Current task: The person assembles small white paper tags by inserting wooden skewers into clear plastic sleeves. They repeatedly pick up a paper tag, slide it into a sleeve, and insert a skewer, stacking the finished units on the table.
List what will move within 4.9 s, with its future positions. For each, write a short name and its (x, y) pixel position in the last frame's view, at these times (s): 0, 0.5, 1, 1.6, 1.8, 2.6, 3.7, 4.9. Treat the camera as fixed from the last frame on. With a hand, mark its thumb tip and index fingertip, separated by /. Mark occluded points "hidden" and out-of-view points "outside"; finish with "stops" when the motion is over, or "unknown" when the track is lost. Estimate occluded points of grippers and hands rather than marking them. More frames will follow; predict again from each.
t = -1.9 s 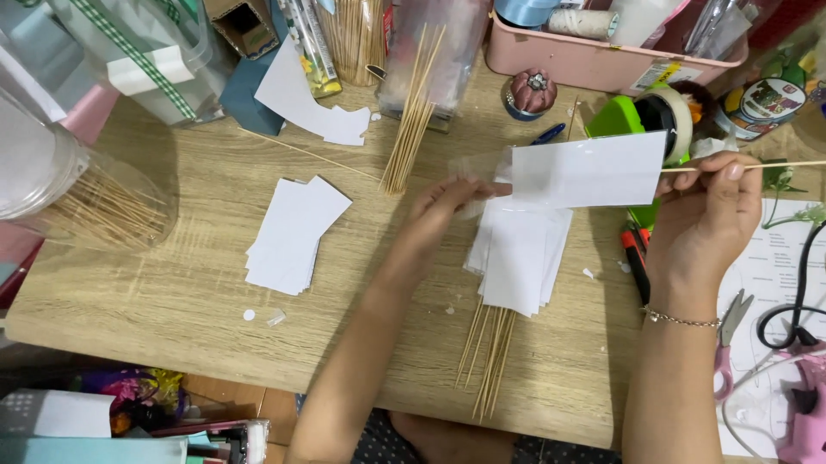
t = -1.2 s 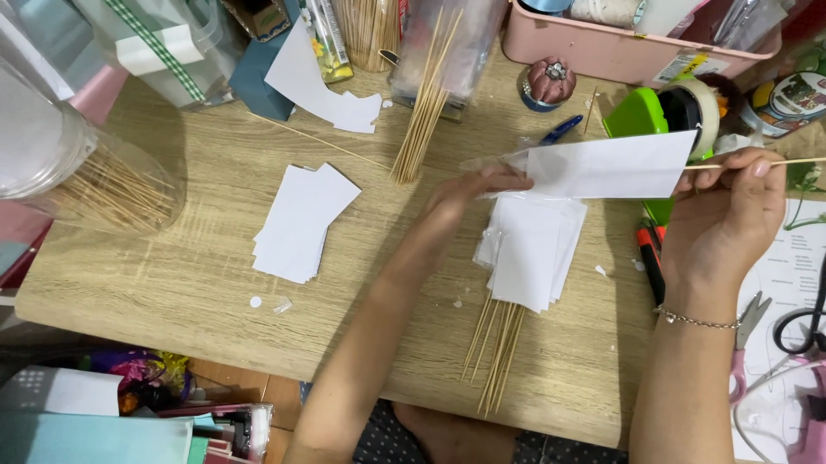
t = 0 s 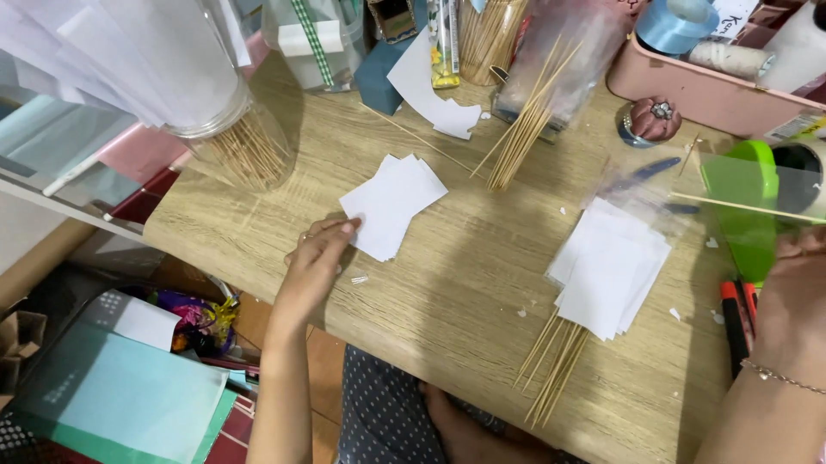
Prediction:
clear plastic sleeve on a skewer: (775, 192) (784, 152) (721, 151) (539, 105) (540, 105) hidden hidden hidden
white paper tag: hidden hidden hidden hidden hidden (593, 278) (615, 166) (719, 203)
clear plastic sleeve on a skewer: hidden hidden hidden hidden hidden (573, 333) (675, 209) (799, 217)
left hand: (350, 228)/(364, 220) (473, 260)/(486, 260) (631, 280)/(634, 302) (501, 201)/(504, 225) (504, 199)/(492, 225) (610, 229)/(594, 202) (510, 132)/(514, 135) (592, 185)/(615, 204)

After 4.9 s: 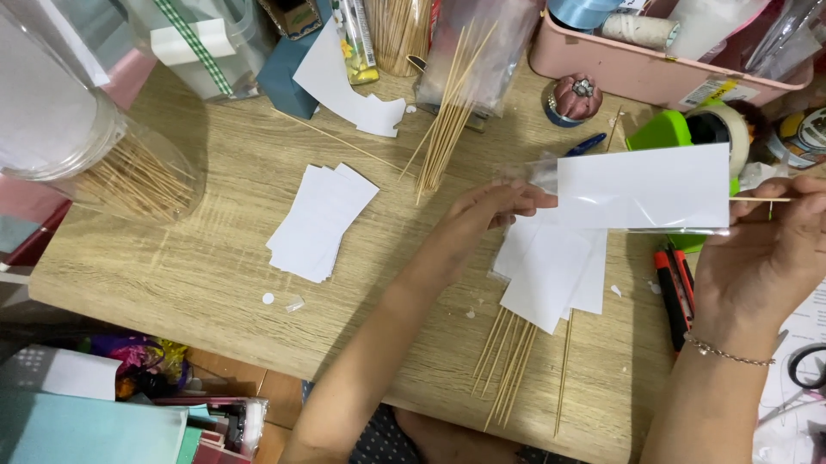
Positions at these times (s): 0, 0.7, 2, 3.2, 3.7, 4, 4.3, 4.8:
white paper tag: (643, 188) (552, 192) (320, 224) stops
clear plastic sleeve on a skewer: (716, 198) (726, 200) (669, 177) (430, 156) (516, 138) (501, 124) (468, 78) (455, 45)
left hand: (519, 185)/(544, 202) (455, 198)/(486, 194) (535, 242)/(528, 192) (431, 154)/(439, 173) (550, 235)/(550, 227) (480, 182)/(479, 193) (414, 162)/(415, 167) (383, 140)/(395, 134)
right hand: (816, 196)/(797, 191) outside (718, 194)/(711, 175) (551, 293)/(547, 300) (537, 271)/(529, 269) (563, 244)/(548, 228) (600, 213)/(587, 207) (609, 212)/(595, 205)

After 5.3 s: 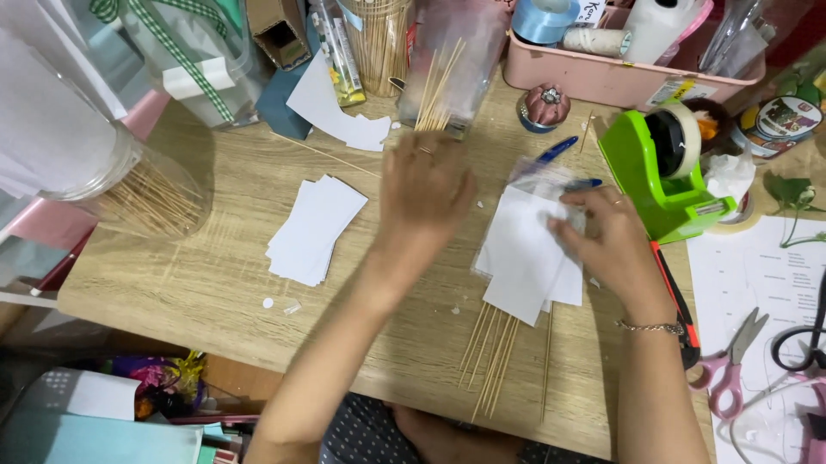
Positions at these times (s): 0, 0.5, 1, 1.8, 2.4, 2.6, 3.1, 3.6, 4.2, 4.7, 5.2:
white paper tag: hidden (533, 250) (529, 245) (558, 169) (590, 179) (591, 181) (586, 185) (507, 181) (291, 230) (278, 234) (278, 234)
clear plastic sleeve on a skewer: hidden hidden (522, 296) (619, 173) (654, 179) (659, 181) (653, 184) (680, 190) (666, 183) (663, 173) (538, 158)
left hand: (465, 173)/(458, 157) (520, 242)/(507, 229) (508, 223)/(520, 205) (477, 180)/(477, 175) (483, 185)/(481, 186) (491, 190)/(492, 193) (498, 197)/(520, 195) (436, 196)/(476, 191) (291, 269)/(279, 252) (372, 259)/(379, 234) (542, 285)/(561, 299)
right hand: (555, 229)/(563, 205) (526, 247)/(550, 192) (583, 193)/(587, 170) (690, 172)/(678, 177) (739, 172)/(719, 183) (743, 176)/(725, 185) (738, 176)/(720, 186) (757, 180)/(749, 186) (734, 187)/(724, 190) (677, 206)/(683, 184) (561, 238)/(539, 200)

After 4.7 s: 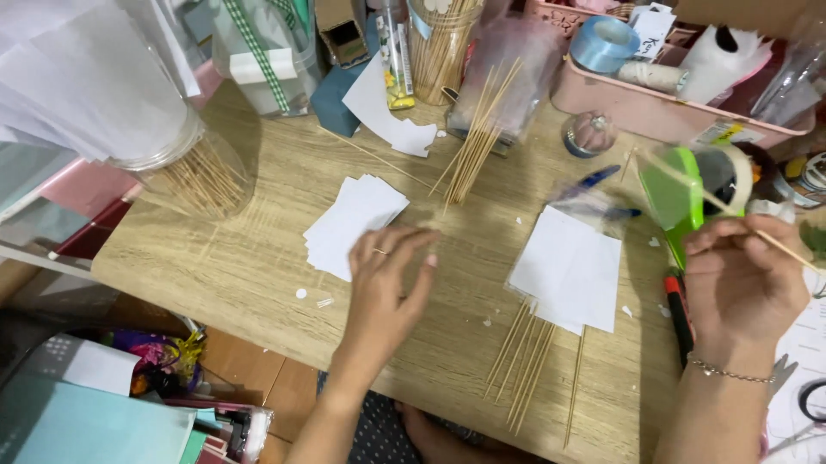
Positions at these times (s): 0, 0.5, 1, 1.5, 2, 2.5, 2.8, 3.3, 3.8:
clear plastic sleeve on a skewer: (729, 210) (607, 182) (549, 127) (489, 99) (490, 103) (495, 85) (483, 86) (482, 106) hidden
left hand: (434, 262)/(440, 239) (605, 307)/(618, 323) (521, 245)/(526, 243) (454, 187)/(442, 205) (453, 179)/(451, 177) (453, 167)/(457, 168) (438, 165)/(436, 163) (451, 172)/(438, 159) (568, 261)/(533, 228)
right hand: (740, 244)/(750, 223) (617, 263)/(598, 223) (618, 258)/(600, 219) (627, 248)/(610, 222) (632, 246)/(615, 220) (634, 246)/(618, 219) (634, 245)/(617, 219) (635, 240)/(618, 217) (616, 248)/(607, 232)

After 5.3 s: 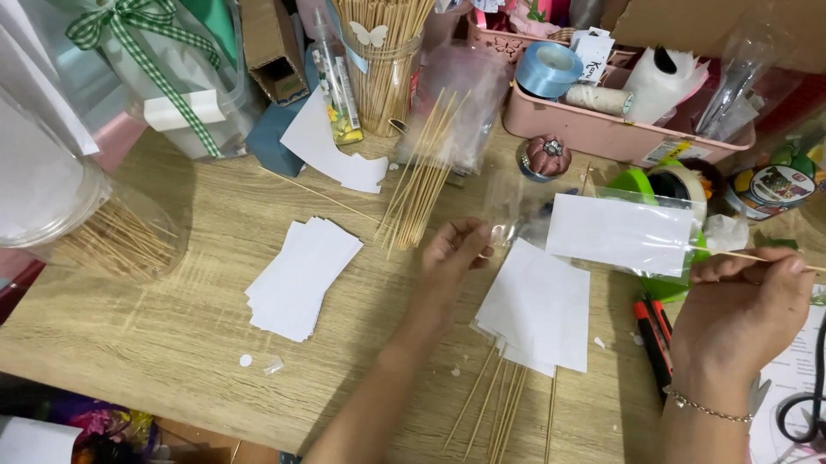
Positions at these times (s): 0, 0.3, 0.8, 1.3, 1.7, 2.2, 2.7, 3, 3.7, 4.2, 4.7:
white paper tag: (618, 235) (618, 243) (615, 250) (608, 258) (591, 258) (362, 238) (307, 269) (302, 279) stops
clear plastic sleeve on a skewer: (684, 246) (686, 253) (680, 257) (672, 260) (683, 265) (728, 257) (694, 246) (704, 225) (588, 204) (479, 137) (418, 154)
left hand: (486, 233)/(483, 227) (495, 240)/(488, 231) (501, 244)/(496, 245) (509, 250)/(534, 257) (502, 250)/(533, 257) (287, 291)/(309, 270) (275, 319)/(278, 306) (405, 314)/(412, 287) (561, 288)/(582, 295) (436, 226)/(433, 221) (396, 213)/(390, 201)
right hand: (794, 261)/(759, 263) (792, 260)/(764, 267) (793, 259)/(759, 269) (778, 256)/(748, 268) (788, 262)/(763, 266) (807, 284)/(790, 293) (774, 267)/(761, 290) (739, 261)/(746, 244) (577, 290)/(566, 241) (587, 277)/(574, 249) (591, 273)/(567, 259)

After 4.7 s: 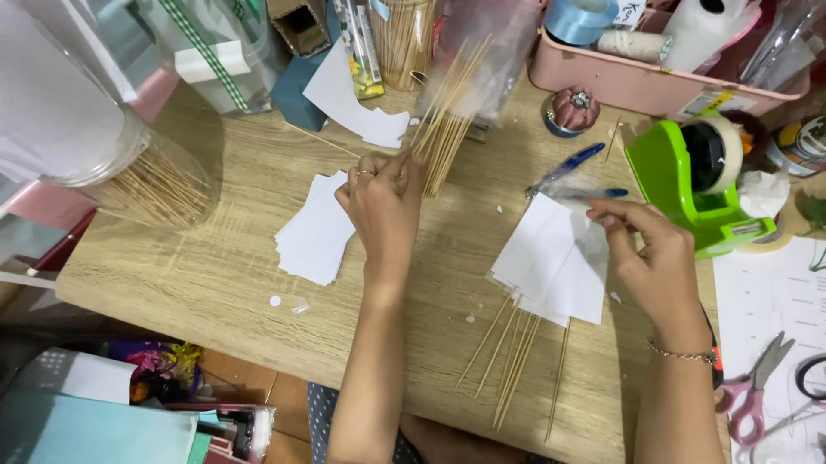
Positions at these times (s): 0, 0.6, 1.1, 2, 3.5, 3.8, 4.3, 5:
white paper tag: hidden (542, 250) (548, 247) (574, 192) (678, 217) (678, 218) (669, 227) (650, 220)
clear plastic sleeve on a skewer: hidden hidden (515, 292) (648, 195) (747, 220) (739, 220) (728, 219) (729, 220)
left hand: (418, 162)/(412, 150) (550, 259)/(514, 221) (538, 241)/(529, 220) (505, 184)/(500, 183) (542, 208)/(565, 209) (529, 216)/(557, 210) (551, 224)/(555, 210) (548, 216)/(563, 210)
right hand: (614, 223)/(590, 210) (635, 212)/(615, 203) (635, 214)/(613, 205) (712, 196)/(692, 197) outside/(790, 220) outside/(792, 221) outside/(782, 219) (805, 209)/(781, 219)

